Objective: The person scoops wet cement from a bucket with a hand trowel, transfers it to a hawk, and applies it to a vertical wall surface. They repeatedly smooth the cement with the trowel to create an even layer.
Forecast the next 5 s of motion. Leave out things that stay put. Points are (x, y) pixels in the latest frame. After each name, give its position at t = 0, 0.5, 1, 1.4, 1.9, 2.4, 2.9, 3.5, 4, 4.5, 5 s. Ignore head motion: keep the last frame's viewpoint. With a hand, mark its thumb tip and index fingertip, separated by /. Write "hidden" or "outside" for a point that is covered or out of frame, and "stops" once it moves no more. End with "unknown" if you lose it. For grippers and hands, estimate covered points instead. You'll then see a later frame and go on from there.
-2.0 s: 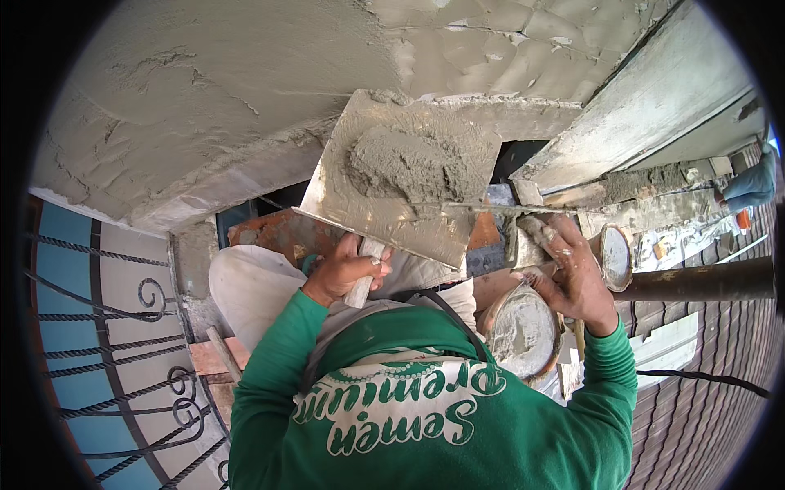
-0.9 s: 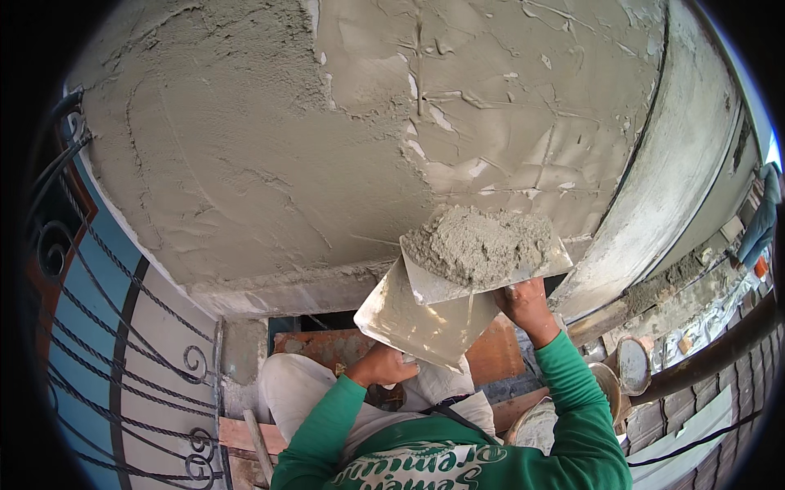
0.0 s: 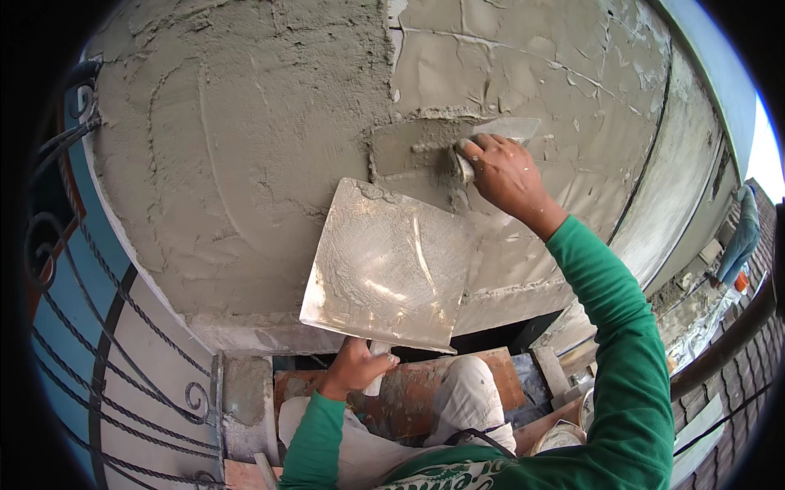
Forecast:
square metal plastering hawk: (386, 267) (393, 239) (404, 233) (406, 231) (422, 228) (425, 227) (430, 274) (407, 353) (394, 359) (391, 361) (388, 366)
flat steel finishing trowel: (451, 147) (441, 45) outside (553, 11) (532, 49) (560, 28) (475, 165) (411, 346) stops
left hand: (390, 358)/(390, 333) (394, 332)/(394, 308) (403, 329)/(399, 310) (404, 326)/(401, 305) (418, 321)/(415, 301) (424, 323)/(420, 299) (432, 368)/(429, 343) (418, 422)/(416, 404) (406, 426)/(401, 407) (403, 426)/(398, 412) (404, 432)/(402, 417)
right hand: (477, 159)/(470, 153) (478, 64)/(456, 38) outside (564, 44)/(562, 26) (553, 76)/(547, 54) (574, 52)/(570, 34) (526, 184)/(520, 160) (515, 73)/(519, 64) (514, 46)/(516, 41) (514, 50)/(513, 48) (501, 46)/(509, 43)

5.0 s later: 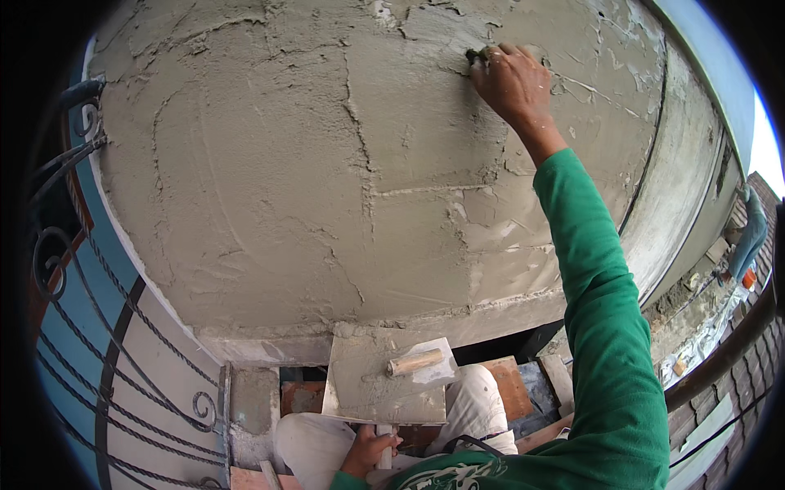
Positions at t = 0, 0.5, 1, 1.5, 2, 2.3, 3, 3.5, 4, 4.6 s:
square metal plastering hawk: (385, 377) (364, 439) (357, 438) (374, 396) (377, 386) (357, 372) (362, 321) (374, 340) (356, 350) (366, 347)
flat steel finishing trowel: (400, 366) (400, 366) (400, 366) (400, 366) (397, 381) (427, 326) (424, 328) (432, 189) (375, 100) outside
left hand: (400, 440)/(399, 426) outside/(382, 470) outside/(374, 466) (386, 449)/(385, 435) (389, 442)/(391, 425) (375, 433)/(373, 416) (364, 416)/(366, 391) (364, 418)/(365, 393) (357, 421)/(350, 396) (366, 421)/(357, 397)
right hand: (482, 63)/(492, 59) (193, 245)/(217, 202) (236, 386)/(239, 378) (410, 372)/(412, 352) (431, 380)/(419, 365) (443, 344)/(438, 329) (453, 361)/(447, 344) (446, 245)/(446, 205) (405, 138)/(416, 113) (428, 5)/outside

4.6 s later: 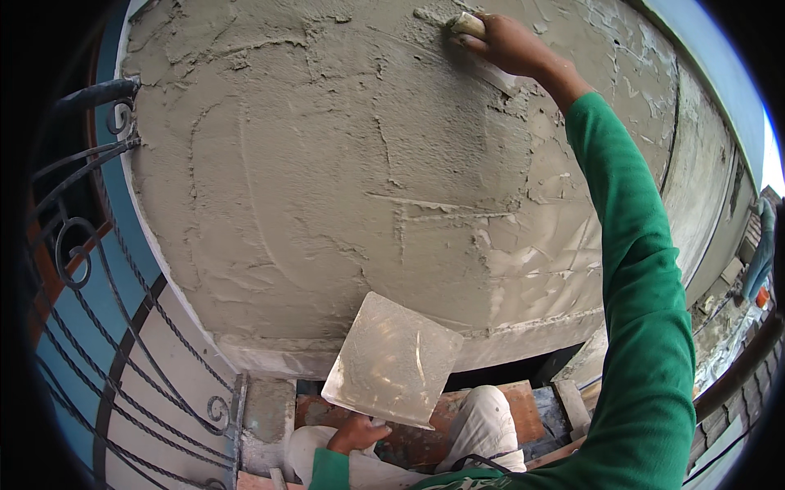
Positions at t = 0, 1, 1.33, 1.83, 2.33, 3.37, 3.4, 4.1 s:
square metal plastering hawk: (392, 360) (500, 363) (529, 364) (548, 371) (581, 373) (593, 391) (592, 391) (598, 364)
flat steel finishing trowel: (451, 31) (669, 388) (656, 392) (648, 401) stops
wooden-handled scooping trowel: hidden (627, 453) (627, 453) (630, 446) (658, 424) (624, 450) (624, 450) (630, 446)
left hand: (388, 430)/(381, 408) (493, 410)/(486, 389) (522, 405)/(516, 388) (540, 406)/(535, 395) (565, 396)/(563, 391) (579, 403)/(578, 406) (579, 403)/(578, 407) (585, 384)/(585, 381)
right hand: (465, 44)/(472, 33) (667, 384)/(677, 381) (663, 392)/(670, 386) (639, 427)/(646, 429) (658, 419)/(659, 420) (622, 434)/(627, 437) (622, 436)/(627, 438) (632, 434)/(633, 437)

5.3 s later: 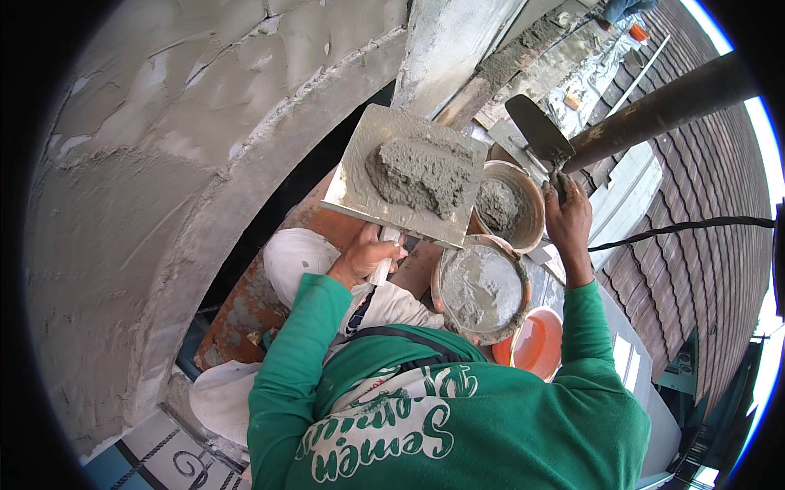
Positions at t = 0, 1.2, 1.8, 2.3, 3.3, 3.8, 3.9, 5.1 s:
square metal plastering hawk: (408, 175) (364, 196) (340, 218) (271, 162) (245, 294) (280, 288) (268, 287) (220, 316)
flat steel finishing trowel: (525, 149) (574, 107) (529, 164) (429, 213) (308, 220) (240, 182) (229, 176) (65, 161)
wooden-handled scooping trowel: (549, 149) (527, 233) stops
left hand: (399, 254)/(406, 231) (362, 288)/(366, 254) (345, 310)/(351, 283) (308, 319)/(308, 271) (286, 372)/(270, 327) (302, 355)/(303, 327) (290, 353)/(291, 327) (251, 385)/(253, 360)
right hand: (551, 188)/(557, 182) (584, 126)/(587, 127) (563, 166)/(538, 162) (480, 289)/(460, 265) (323, 247)/(306, 243) (245, 194)/(235, 186) (235, 191)/(226, 183) unknown

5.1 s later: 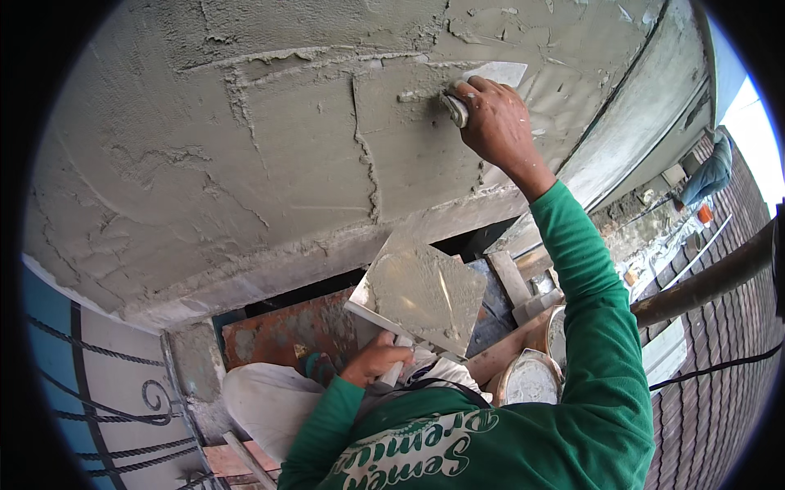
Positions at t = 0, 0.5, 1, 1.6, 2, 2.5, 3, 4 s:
square metal plastering hawk: (420, 292) (445, 300) (417, 302) (434, 297) (472, 287) (523, 272) (550, 282) (547, 294)
flat steel finishing trowel: (442, 96) hidden hidden (618, 324) (607, 304) stops
wooden-handled scooping trowel: (575, 364) (575, 364) (575, 364) (575, 364) (575, 364) (576, 354) (609, 331) (583, 339)
left hand: (410, 354)/(413, 339) (431, 362)/(433, 347) (402, 365)/(401, 344) (418, 355)/(410, 331) (456, 340)/(449, 317) (507, 309)/(503, 299) (535, 300)/(531, 301) (529, 306)/(529, 307)
right hand: (468, 103)/(458, 93) (503, 50)/(489, 43) (615, 159)/(616, 147) (622, 319)/(632, 320) (622, 307)/(629, 299) (587, 337)/(596, 339) (616, 325)/(617, 327) (586, 330)/(586, 329)

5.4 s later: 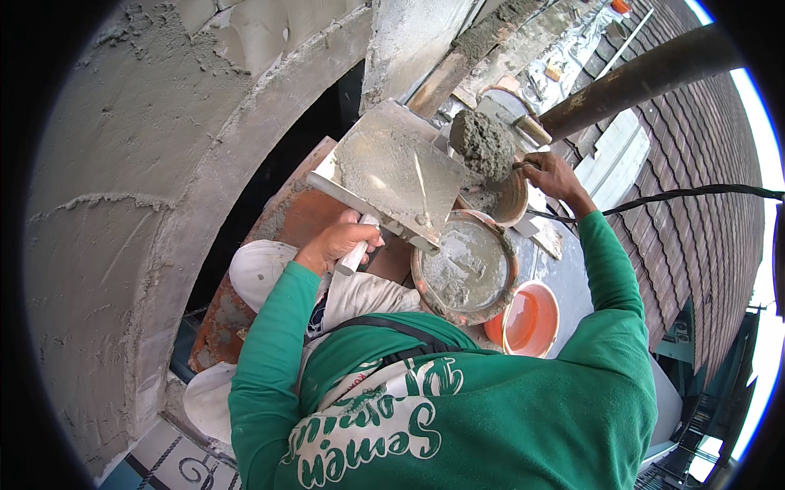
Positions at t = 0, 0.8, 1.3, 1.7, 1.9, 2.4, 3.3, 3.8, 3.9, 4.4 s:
square metal plastering hawk: (392, 171) (360, 166) (284, 229) (271, 271) (259, 208) (248, 217) (102, 219) (106, 303) (102, 308) (83, 318)
flat steel finishing trowel: (515, 122) (515, 122) (510, 126) (548, 132) (513, 99) (417, 136) (273, 170) (89, 103) (72, 113) hidden
wooden-handled scooping trowel: (509, 159) (539, 172) (528, 266) (528, 266) (528, 266) (528, 266) (528, 266) hidden hidden hidden
left hand: (376, 237)/(379, 226) (356, 247)/(361, 224) (302, 340)/(303, 306) (307, 377)/(305, 344) (279, 311)/(276, 272) (278, 319)/(278, 286) (192, 371)/(164, 322) (191, 394)/(154, 356) (186, 395)/(150, 359) (157, 396)/(136, 372)
right hand: (525, 171)/(526, 167) (538, 190)/(545, 190) (540, 143)/(542, 134) (578, 149)/(571, 138) (545, 110)/(527, 103) (464, 245)/(456, 180) (254, 249)/(209, 241) unknown

